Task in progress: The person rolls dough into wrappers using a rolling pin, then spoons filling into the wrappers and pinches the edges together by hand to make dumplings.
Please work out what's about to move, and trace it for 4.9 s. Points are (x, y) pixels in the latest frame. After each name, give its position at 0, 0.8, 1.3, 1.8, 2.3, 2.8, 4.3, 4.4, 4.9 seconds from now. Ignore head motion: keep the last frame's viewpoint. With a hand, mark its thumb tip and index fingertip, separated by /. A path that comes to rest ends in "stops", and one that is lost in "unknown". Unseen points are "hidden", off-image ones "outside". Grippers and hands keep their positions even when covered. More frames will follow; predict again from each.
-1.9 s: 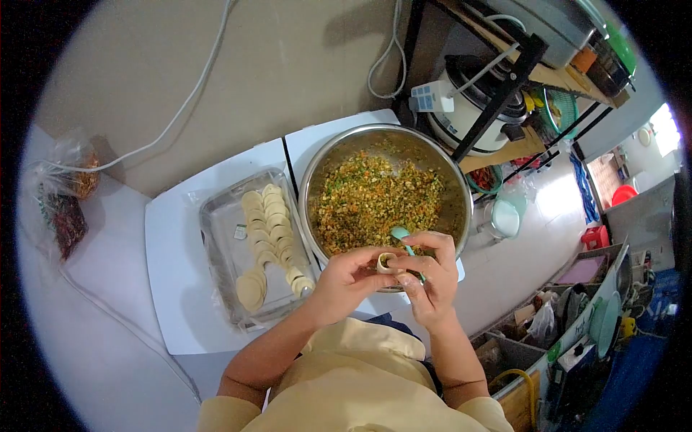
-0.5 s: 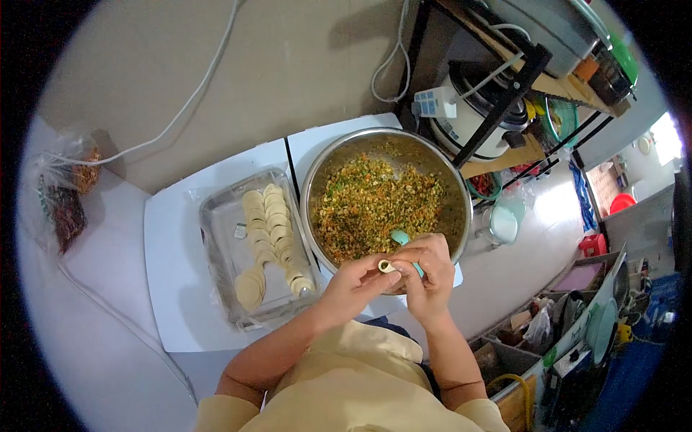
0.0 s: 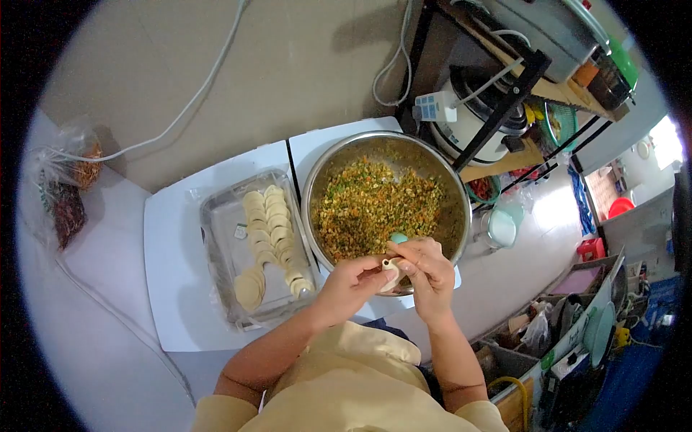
folded dumpling: (389, 273) (388, 280) (386, 273) (377, 266) (374, 261) (365, 264) (282, 274) (274, 273) (267, 268)
left hand: (391, 277)/(394, 272) (391, 278)/(395, 281) (384, 276)/(389, 274) (386, 280)/(391, 264) (378, 269)/(383, 259) (373, 270)/(376, 258) (295, 279)/(289, 259) (278, 280)/(276, 265) (268, 275)/(261, 264)
right hand: (398, 264)/(394, 258) (396, 266)/(393, 260) (390, 258)/(380, 242) (381, 261)/(373, 255) (412, 244)/(388, 250) (385, 265)/(388, 279) (308, 292)/(294, 269) (313, 293)/(298, 270) (380, 278)/(377, 259)

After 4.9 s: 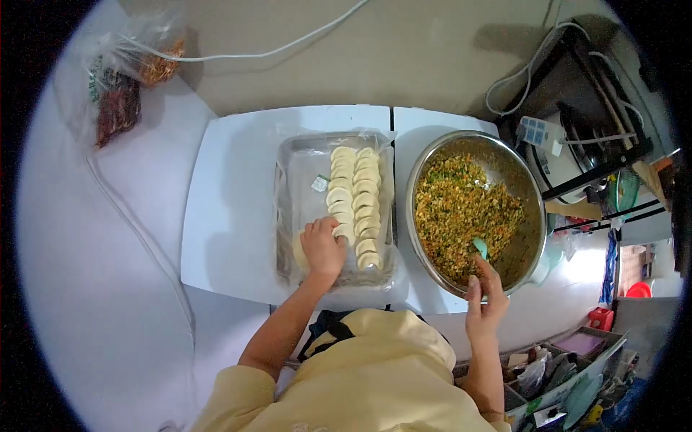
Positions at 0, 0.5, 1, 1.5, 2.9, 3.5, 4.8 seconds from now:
mint green plastic spoon: (483, 258) (483, 258) (483, 258) (490, 265) (475, 253) (489, 266) (503, 285)
round dough wrapper: (299, 251) (299, 251) (311, 247) (309, 252) (396, 234) (456, 235) (457, 238)
left hand: (339, 238)/(337, 226) (305, 233)/(306, 229) (311, 243)/(304, 234) (306, 252)/(306, 245) (393, 224)/(403, 214) (451, 214)/(466, 216) (460, 220)/(473, 223)
right hand: (471, 281)/(475, 261) (516, 287)/(513, 277) (492, 306)/(488, 286) (476, 298)/(491, 273) (501, 256)/(485, 254) (485, 301)/(491, 283) (506, 317)/(512, 301)

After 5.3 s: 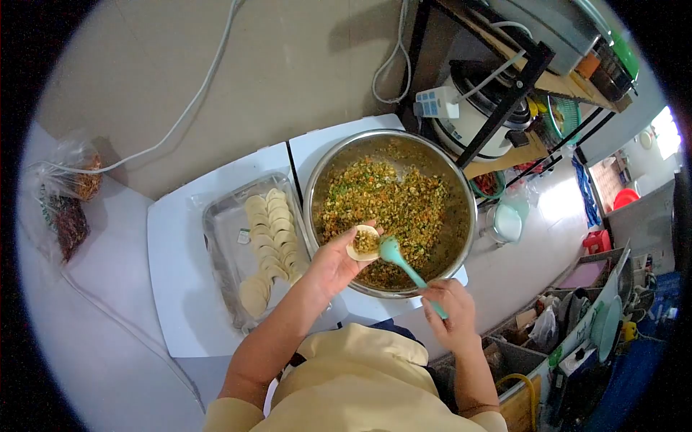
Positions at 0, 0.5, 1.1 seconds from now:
mint green plastic spoon: (412, 274) (426, 265) (417, 292)
round dough wrapper: (364, 243) (363, 245) (386, 266)
left hand: (354, 228)/(372, 223) (354, 230)/(372, 225) (380, 248)/(401, 247)
right hand: (425, 307)/(424, 296) (438, 286)/(440, 275) (396, 291)/(396, 276)

